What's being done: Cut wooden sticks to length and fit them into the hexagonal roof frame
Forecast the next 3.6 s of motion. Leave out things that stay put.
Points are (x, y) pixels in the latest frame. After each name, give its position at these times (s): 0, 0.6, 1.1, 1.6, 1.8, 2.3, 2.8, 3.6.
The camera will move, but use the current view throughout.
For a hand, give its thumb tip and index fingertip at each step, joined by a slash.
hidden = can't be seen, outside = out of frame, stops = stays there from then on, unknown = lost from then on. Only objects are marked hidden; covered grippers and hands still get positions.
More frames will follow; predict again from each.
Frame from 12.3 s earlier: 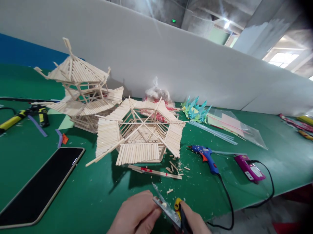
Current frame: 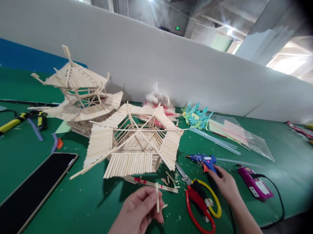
short wooden stick: (157, 198) (160, 193) (156, 169) (154, 164) stops
right hand: (211, 171)/(212, 167) (161, 197)/(159, 208) (158, 171)/(158, 178) (157, 168)/(158, 171) (156, 168)/(157, 171) (155, 167)/(156, 170) (155, 166)/(156, 173) (155, 166)/(155, 169)

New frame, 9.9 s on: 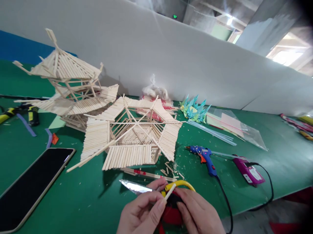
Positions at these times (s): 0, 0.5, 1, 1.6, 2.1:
red and yellow scissors: (165, 200) (163, 197) (162, 201) (163, 204) (159, 199)
short wooden stick: (169, 194) (161, 186) (155, 183) (159, 184) (153, 178)
left hand: (165, 198)/(165, 202) (161, 192)/(160, 194) (159, 189)/(155, 182) (163, 193)/(161, 190) (157, 185)/(153, 178)
right hand: (181, 206)/(174, 191) (178, 201)/(169, 190) (185, 205)/(174, 199) (179, 209)/(170, 198) (167, 217)/(163, 206)

